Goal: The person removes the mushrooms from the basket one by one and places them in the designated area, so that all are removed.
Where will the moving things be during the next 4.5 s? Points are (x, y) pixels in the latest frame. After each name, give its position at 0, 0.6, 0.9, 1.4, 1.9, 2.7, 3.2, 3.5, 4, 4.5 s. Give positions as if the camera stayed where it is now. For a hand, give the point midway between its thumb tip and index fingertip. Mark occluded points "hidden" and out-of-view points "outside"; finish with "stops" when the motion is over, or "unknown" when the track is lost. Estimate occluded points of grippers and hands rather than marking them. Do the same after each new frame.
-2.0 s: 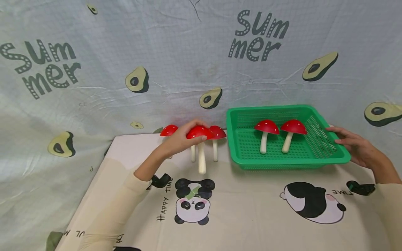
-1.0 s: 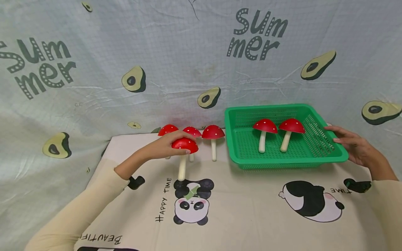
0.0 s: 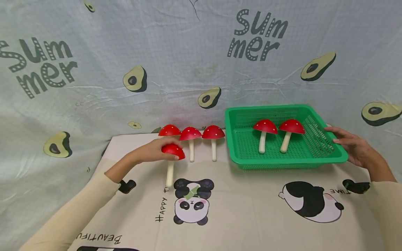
red-capped toy mushroom: (171, 160) (166, 164) (164, 165) (160, 165) (160, 168) (162, 169) (163, 170) (162, 168) (158, 169) (158, 169)
left hand: (177, 154) (170, 156) (168, 158) (164, 159) (166, 162) (165, 161) (166, 162) (166, 158) (163, 153) (167, 149)

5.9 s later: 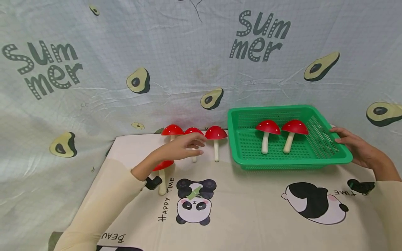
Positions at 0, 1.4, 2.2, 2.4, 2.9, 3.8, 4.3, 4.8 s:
left hand: (202, 149) (242, 124) (259, 116) (263, 114) (267, 115) (270, 125) (270, 128) (272, 124)

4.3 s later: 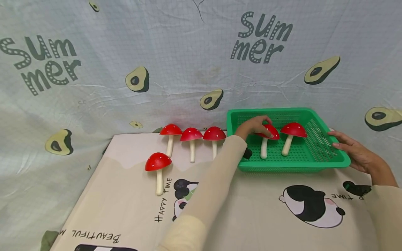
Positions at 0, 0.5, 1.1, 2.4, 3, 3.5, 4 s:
red-capped toy mushroom: (266, 137) (268, 134) (271, 128) (259, 132) (252, 132) (245, 136) (240, 138)
left hand: (270, 130) (272, 126) (274, 116) (266, 122) (258, 122) (250, 125) (248, 129)

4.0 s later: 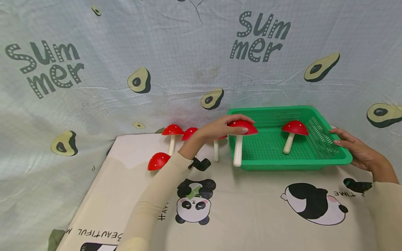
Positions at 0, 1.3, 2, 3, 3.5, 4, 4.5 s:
red-capped toy mushroom: (240, 137) (227, 140) (219, 144) (204, 148) (192, 154) (190, 158) (189, 163)
left hand: (247, 127) (234, 131) (226, 136) (210, 141) (198, 146) (196, 151) (194, 156)

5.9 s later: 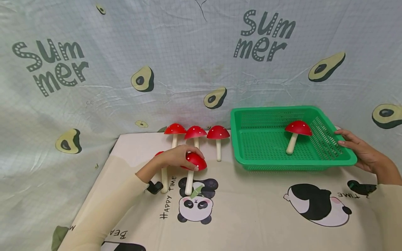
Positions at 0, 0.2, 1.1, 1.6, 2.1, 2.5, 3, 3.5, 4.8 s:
left hand: (198, 164) (198, 164) (197, 161) (196, 162) (200, 154) (220, 142) (241, 139) (253, 135) (273, 128)

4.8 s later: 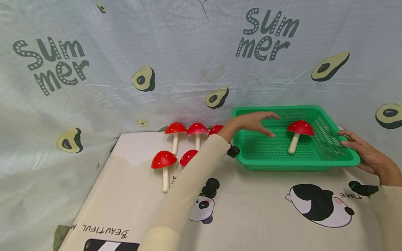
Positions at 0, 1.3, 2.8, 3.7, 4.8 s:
left hand: (275, 128) (281, 116) (296, 127) (298, 130) (302, 134)

